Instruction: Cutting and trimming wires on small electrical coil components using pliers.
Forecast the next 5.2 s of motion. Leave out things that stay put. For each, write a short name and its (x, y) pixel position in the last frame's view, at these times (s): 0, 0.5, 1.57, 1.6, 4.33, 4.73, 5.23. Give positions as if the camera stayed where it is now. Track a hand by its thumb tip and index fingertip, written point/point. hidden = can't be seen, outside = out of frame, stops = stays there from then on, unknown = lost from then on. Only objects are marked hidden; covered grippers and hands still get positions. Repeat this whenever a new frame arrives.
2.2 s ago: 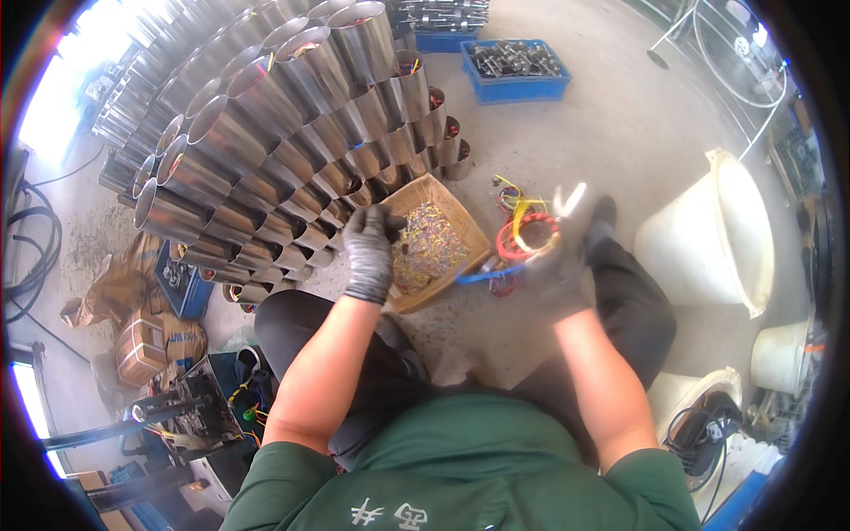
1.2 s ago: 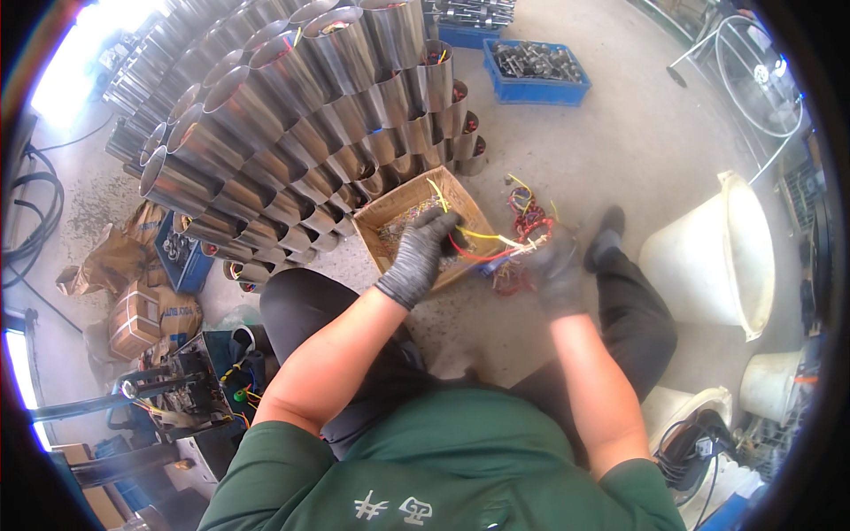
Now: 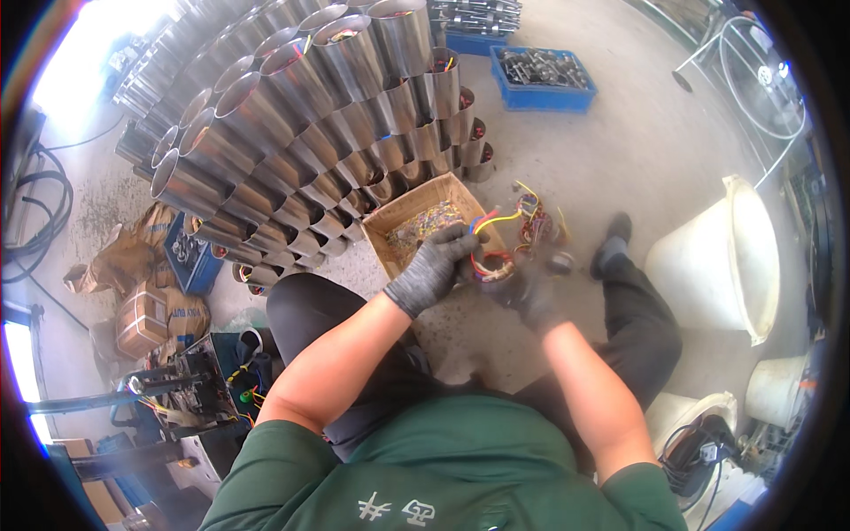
metal cutting pliers: (537, 255) (489, 263) (477, 261) (476, 259) (580, 251) (566, 245) (503, 226)
wire coil with colored leads: (494, 269) (439, 262) (428, 262) (427, 262) hidden hidden hidden
wire coil with colored leads: hidden hidden hidden hidden (576, 252) (517, 269) (473, 292)
left hand: (476, 239)/(483, 240) (440, 238)/(446, 236) (426, 242)/(432, 242) (424, 241)/(430, 242) (274, 286)/(273, 269) (502, 266)/(508, 252) (478, 279)/(474, 283)
right hand: (526, 248)/(508, 251) (490, 277)/(487, 268) (482, 266)/(478, 266) (484, 264)/(479, 263) (592, 247)/(587, 242) (545, 251)/(550, 240) (496, 243)/(502, 237)

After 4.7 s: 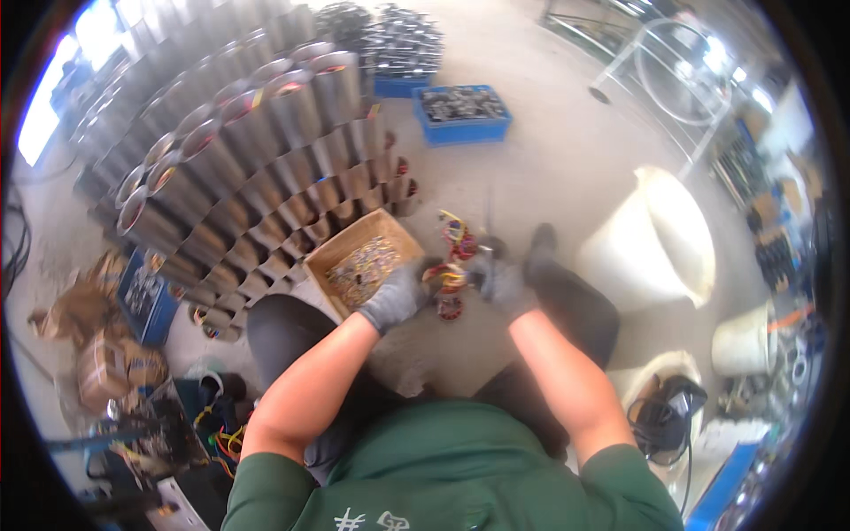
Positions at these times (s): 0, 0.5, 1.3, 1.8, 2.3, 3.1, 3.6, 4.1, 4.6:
metal cutting pliers: (487, 252) (429, 245) (394, 262) (418, 289) (396, 285) (395, 297) (396, 302) (405, 291) (420, 285)
wire coil with colored leads: (446, 279) (409, 304) (380, 292) (367, 294) (364, 301) (359, 299) (370, 303) (367, 300) (369, 309)
left hand: (432, 277)/(436, 265) (412, 292)/(409, 296) (372, 276)/(374, 276) (357, 271)/(358, 280) (370, 285)/(369, 286) (356, 275)/(359, 274) (373, 282)/(372, 284) (371, 281)/(372, 281) (374, 289)/(374, 287)
right hand: (468, 260)/(472, 251) (425, 260)/(429, 255) (399, 273)/(400, 272) (406, 295)/(406, 283) (402, 292)/(397, 298) (394, 301)/(392, 295) (391, 310)/(388, 300) (401, 291)/(397, 291) (419, 273)/(418, 277)

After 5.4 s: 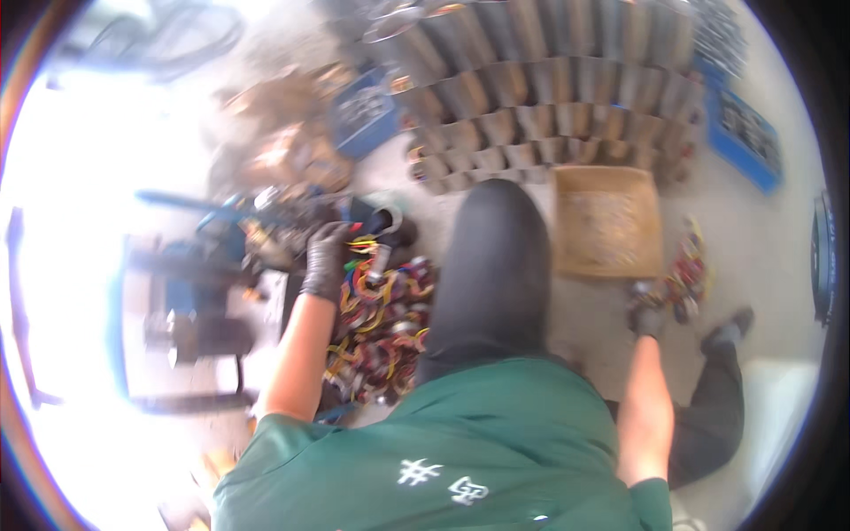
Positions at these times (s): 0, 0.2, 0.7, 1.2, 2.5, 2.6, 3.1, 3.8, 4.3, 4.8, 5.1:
metal cutting pliers: hidden hidden hidden (744, 301) (747, 306) (731, 296) (733, 312) (722, 280) (721, 303) (718, 291) (722, 292)
wire coil with colored leads: (376, 262) (385, 302) hidden hidden hidden hidden hidden hidden hidden hidden hidden
wire coil with colored leads: hidden hidden (725, 307) (711, 317) (715, 322) (721, 317) (704, 290) (673, 291) stops
left hand: (368, 223)/(370, 221) (369, 255)/(372, 254) (375, 255)/(371, 241) (660, 299)/(666, 289) (720, 295)/(707, 299) (733, 269)/(720, 278) (650, 200)/(653, 192) (688, 282)/(688, 287) (675, 236)/(676, 248) (681, 246)/(682, 243) (651, 184)/(651, 180)
right hand: (661, 300)/(662, 306) (705, 301)/(700, 295) (690, 281)/(695, 279) (727, 298)/(730, 293) (743, 285)/(741, 286) (730, 281)/(725, 279) (737, 292)/(715, 269) (697, 285)/(698, 276) (689, 292)/(701, 276) (696, 290)/(700, 272) (693, 290)/(690, 281)

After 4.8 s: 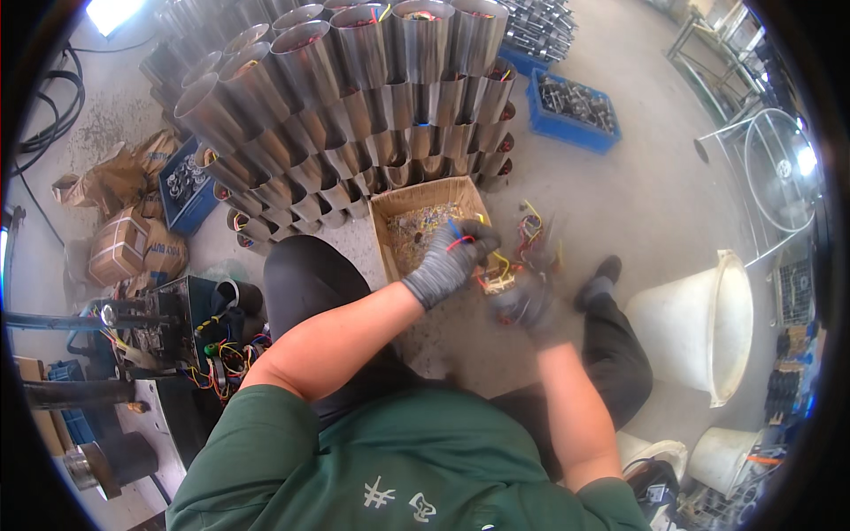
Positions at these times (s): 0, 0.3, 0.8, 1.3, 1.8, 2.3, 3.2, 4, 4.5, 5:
metal cutting pliers: (546, 265) (551, 265) (552, 266) (530, 272) (509, 275) (481, 278) (478, 269) (464, 290) (539, 290) hidden
wire coil with colored leads: (498, 283) (502, 284) (514, 280) (486, 295) (463, 290) (441, 295) (430, 293) (433, 295) (353, 200) (224, 380)
left hand: (494, 242)/(494, 240) (448, 198)/(448, 194) (490, 251)/(492, 249) (488, 242)/(497, 244) (477, 253)/(483, 259) (462, 275)/(461, 273) (447, 277)/(447, 277) (452, 278)/(449, 277) (319, 190)/(330, 189) (193, 349)/(198, 348)
right hand: (523, 274)/(523, 256) (519, 275)/(515, 267) (529, 271)/(537, 259) (496, 283)/(515, 262) (486, 291)/(498, 269) (483, 294)/(474, 286) (486, 269)/(477, 274) (456, 296)/(457, 293) (534, 292)/(543, 291) (536, 298)/(537, 298)

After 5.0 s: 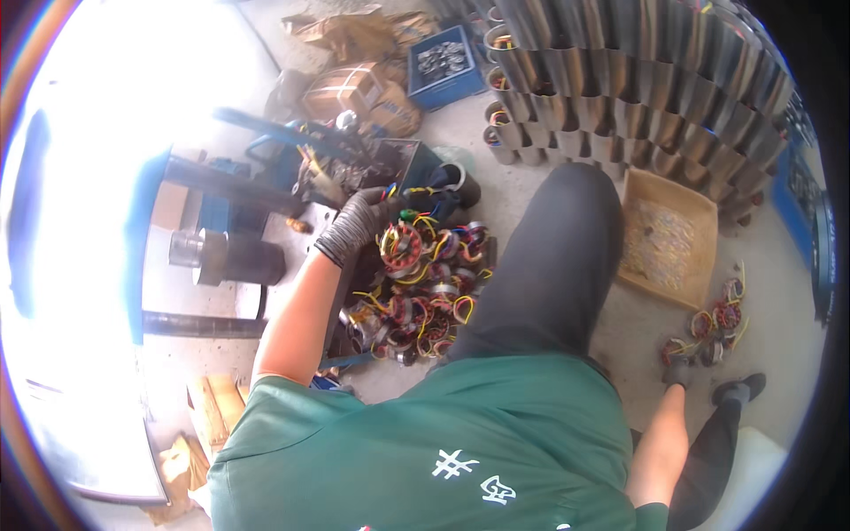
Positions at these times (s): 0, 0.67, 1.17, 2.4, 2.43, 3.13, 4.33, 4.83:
metal cutting pliers: hidden hidden hidden (723, 330) (722, 330) (703, 321) (703, 329) (705, 330)
wire coil with colored leads: (405, 248) (405, 288) hidden hidden hidden hidden hidden hidden
wire coil with colored leads: (675, 352) (675, 352) (687, 308) (713, 302) (711, 303) (701, 308) (701, 311) (706, 313)
left hand: (392, 205)/(395, 207) (398, 273)/(395, 264) (467, 199)/(469, 182) (696, 313)/(703, 292) (695, 312)/(702, 292) (696, 227)/(694, 226) (691, 267)/(689, 274) (694, 277)/(696, 288)
right hand: (681, 352)/(680, 353) (669, 344)/(670, 350) (684, 309)/(694, 304) (706, 316)/(720, 313) (704, 315)/(718, 313) (681, 314)/(701, 309) (687, 314)/(704, 313) (696, 311)/(708, 313)

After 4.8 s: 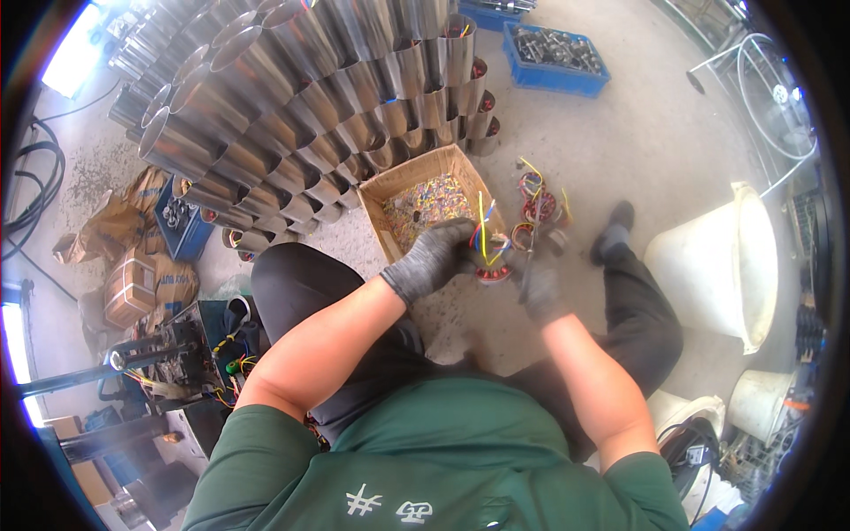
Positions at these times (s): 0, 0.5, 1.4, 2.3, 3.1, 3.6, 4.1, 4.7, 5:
metal cutting pliers: (534, 247) (518, 246) (468, 242) (462, 250) (468, 242) (506, 234) (545, 243) hidden hidden
wire coil with colored leads: (493, 262) (471, 261) (432, 257) (425, 258) (428, 266) (418, 264) (191, 267) (288, 472) (284, 471)
left hand: (477, 225)/(488, 229) (474, 230)/(480, 229) (444, 235)/(447, 228) (439, 235)/(440, 239) (441, 245)/(445, 241) (424, 232)/(428, 225) (177, 289)/(186, 269) (264, 444)/(265, 444) (287, 453)/(278, 449)
right hand: (509, 243)/(525, 231) (499, 251)/(506, 247) (469, 274)/(473, 265) (461, 273)/(454, 257) (471, 260)/(462, 246) (507, 233)/(502, 238) (590, 238)/(600, 232) (553, 236)/(549, 227) (578, 244)/(565, 240)

